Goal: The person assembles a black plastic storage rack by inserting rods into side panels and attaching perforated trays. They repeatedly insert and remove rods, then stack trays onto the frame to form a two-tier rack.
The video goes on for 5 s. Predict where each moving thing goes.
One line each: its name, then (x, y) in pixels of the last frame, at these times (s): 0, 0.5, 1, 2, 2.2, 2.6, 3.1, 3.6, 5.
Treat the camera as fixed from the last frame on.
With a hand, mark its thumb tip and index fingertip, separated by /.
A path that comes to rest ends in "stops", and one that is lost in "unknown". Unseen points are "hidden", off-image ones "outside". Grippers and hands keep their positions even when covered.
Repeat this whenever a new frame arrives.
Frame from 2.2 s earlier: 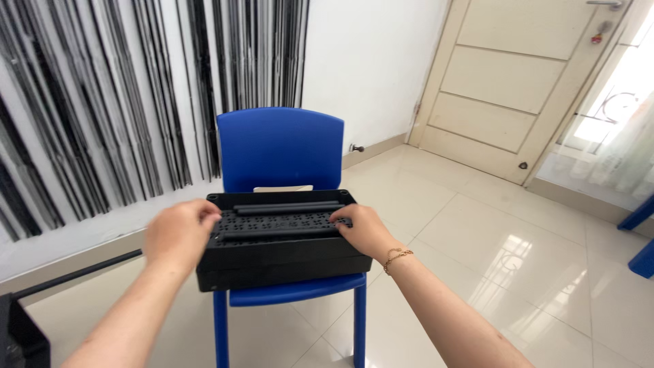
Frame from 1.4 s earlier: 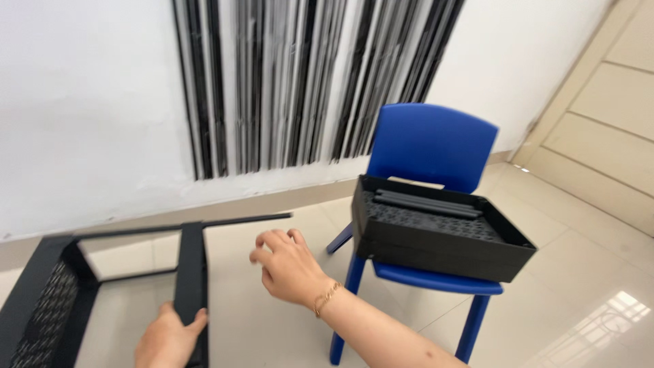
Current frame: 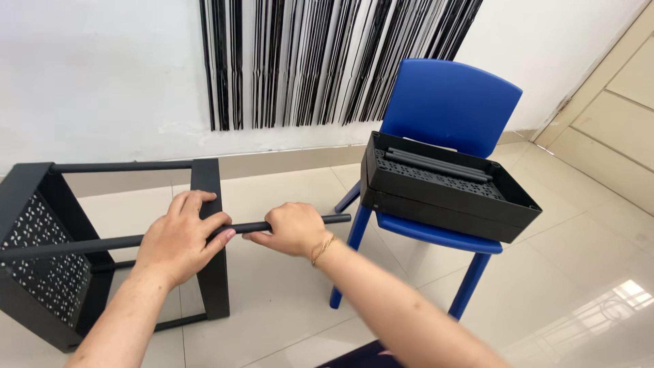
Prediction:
dark plastic rod: (291, 223) (292, 223) (286, 222) (298, 220) (286, 218) (296, 217) (289, 223) (301, 235) (446, 174)
left hand: (231, 232)/(225, 221) (233, 230)/(224, 223) (236, 234)/(229, 220) (242, 227)/(231, 217) (241, 229)/(231, 217) (240, 239)/(231, 217) (236, 235)/(231, 216) (240, 228)/(224, 215) (257, 162)/(251, 144)
right hand: (243, 235)/(277, 232) (257, 235)/(256, 219) (254, 241)/(273, 235) (259, 231)/(282, 224) (256, 238)/(292, 234) (267, 227)/(282, 217) (263, 227)/(284, 232) (274, 232)/(311, 247) (424, 171)/(421, 165)

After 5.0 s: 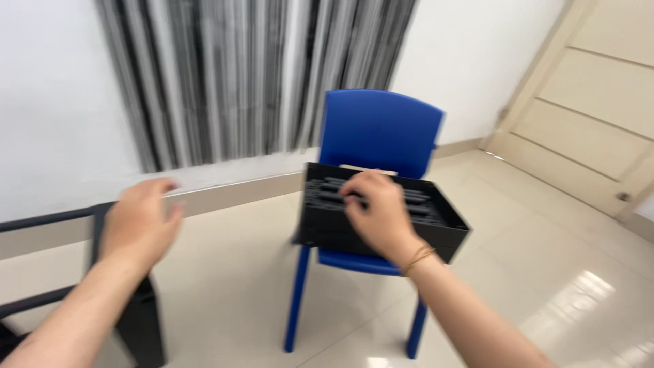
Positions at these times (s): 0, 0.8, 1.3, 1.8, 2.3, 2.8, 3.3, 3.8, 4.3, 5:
black perforated shelf tray: (133, 302) (130, 279) (157, 270) (160, 278) (136, 250) (163, 246) (191, 273) (185, 258) (175, 245) (176, 250)
left hand: (178, 205)/(171, 187) (131, 275)/(117, 277) (137, 290)/(101, 295) (124, 311)/(125, 298) (78, 238)/(35, 205) (166, 273)/(162, 273) (158, 281)/(131, 274) (167, 323)/(166, 317) (75, 247)/(42, 204) (161, 243)/(149, 243)
right hand: (352, 201)/(348, 195) (127, 284)/(129, 234) (137, 284)/(160, 221) (145, 237)/(183, 228) (117, 292)/(138, 269) (165, 276)/(172, 230) (179, 288)/(200, 239) (190, 270)/(200, 273) (179, 286)/(195, 274) (166, 264)/(184, 218)

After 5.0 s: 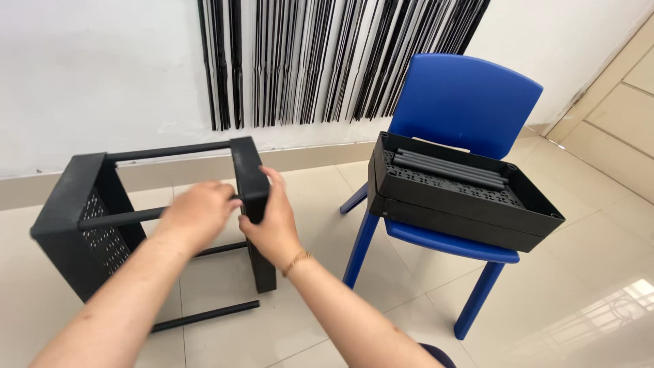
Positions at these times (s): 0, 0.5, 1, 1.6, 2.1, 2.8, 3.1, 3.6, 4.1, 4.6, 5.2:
black perforated base tray: (90, 227) (78, 251) (67, 244) (42, 234) (69, 292) (53, 307) (55, 307) (28, 306) (44, 299) (79, 282) (15, 300)
black perforated shelf tray: (253, 210) (251, 223) (252, 224) (244, 196) (255, 236) (254, 248) (249, 257) (229, 147) (250, 252) (237, 139) (260, 205)
dark plastic rod: (169, 152) (169, 152) (169, 152) (169, 152) (164, 240) (156, 252) (154, 285) (139, 274) (141, 269) (162, 289) (103, 311)
left hand: (243, 201)/(229, 200) (257, 227)/(238, 220) (240, 237)/(228, 236) (181, 191)/(150, 141) (234, 224)/(234, 219) (254, 237)/(233, 234) (247, 267)/(239, 258) (215, 257)/(219, 258) (209, 253)/(217, 256) (224, 276)/(226, 276) (153, 298)/(159, 291)
right hand: (245, 221)/(263, 179) (245, 231)/(265, 182) (251, 234)/(267, 183) (238, 220)/(247, 200) (256, 238)/(281, 202) (251, 251)/(264, 224) (256, 229)/(252, 240) (233, 207)/(241, 203) (230, 223)/(248, 227) (237, 234)/(263, 218) (271, 224)/(279, 211)

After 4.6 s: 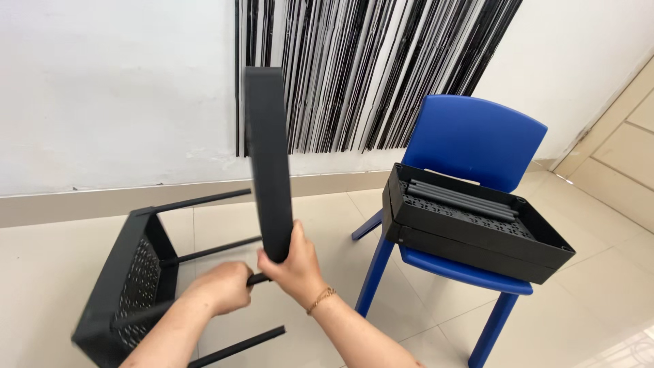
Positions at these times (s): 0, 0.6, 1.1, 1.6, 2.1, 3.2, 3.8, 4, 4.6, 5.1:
black perforated base tray: (131, 286) (69, 301) (203, 261) (203, 261) (203, 261) (203, 261) (203, 261) (203, 261) (171, 280) (193, 272)
black perforated shelf tray: (268, 164) (283, 225) (313, 193) (426, 90) (473, 188) (475, 187) (479, 193) stops
dark plastic rod: (189, 301) (133, 319) hidden hidden hidden hidden hidden hidden (251, 300) (264, 297)
left hand: (243, 292)/(244, 293) (174, 311)/(180, 304) (238, 254)/(238, 238) (307, 35)/(276, 53) (393, 169)/(377, 161) (399, 166)/(385, 159) (392, 172)/(373, 165) (296, 216)/(285, 201) (193, 337)/(193, 291) (218, 336)/(206, 271)
right hand: (259, 251)/(284, 238) (290, 243)/(297, 231) (325, 246)/(325, 215) (503, 186)/(514, 141) (528, 240)/(541, 223) (548, 215)/(554, 225) (556, 217)/(570, 221) (488, 220)/(512, 205) (239, 315)/(246, 304) (244, 317)/(244, 302)

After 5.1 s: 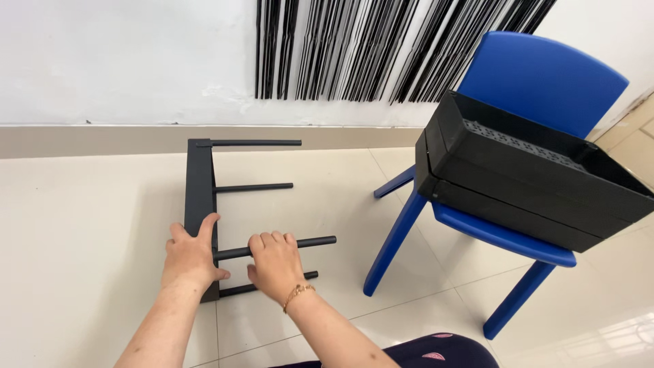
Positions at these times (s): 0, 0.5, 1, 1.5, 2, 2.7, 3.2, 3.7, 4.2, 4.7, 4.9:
black perforated base tray: (200, 210) (197, 200) (198, 196) (202, 193) (204, 188) (213, 190) (216, 201) (203, 205) (225, 196) stops
dark plastic rod: (276, 247) (277, 241) (280, 238) (283, 234) (283, 229) (289, 235) (287, 250) (299, 254) (396, 172) (559, 143) (546, 164)
left hand: (226, 282)/(215, 217) (225, 276)/(216, 214) (225, 269)/(221, 212) (226, 266)/(224, 210) (227, 264)/(223, 207) (231, 263)/(227, 207) (229, 266)/(224, 209) (209, 268)/(203, 209) (351, 163)/(352, 155) (494, 118)/(498, 109) (494, 131)/(483, 131)
right hand: (253, 267)/(254, 251) (244, 262)/(264, 252) (236, 261)/(252, 256) (247, 259)/(244, 244) (239, 251)/(248, 242) (241, 259)/(261, 248) (248, 261)/(273, 258) (275, 247)/(270, 235) (400, 193)/(387, 175) (605, 183)/(596, 166) (606, 183)/(580, 177)

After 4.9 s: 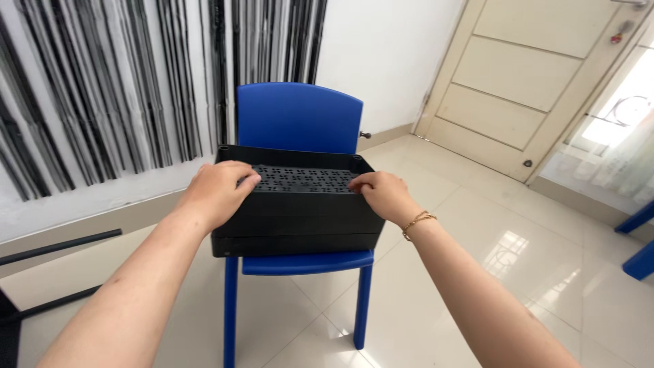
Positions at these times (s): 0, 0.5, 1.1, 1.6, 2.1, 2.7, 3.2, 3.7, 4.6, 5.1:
black perforated base tray: (8, 327) (8, 327) outside outside outside outside outside outside outside outside
dark plastic rod: (305, 190) (292, 185) (276, 179) stops
dark plastic rod: (61, 246) (61, 246) (61, 246) (113, 243) (116, 265) (137, 302) (109, 306) (136, 300) (129, 304) (139, 308)
left hand: (254, 177)/(252, 177) outside outside outside outside outside outside outside outside outside
right hand: (365, 186)/(350, 186) (194, 243)/(182, 243) (77, 275)/(52, 225) (46, 270)/(60, 259) (2, 324)/(17, 306) outside/(43, 362) outside outside outside outside

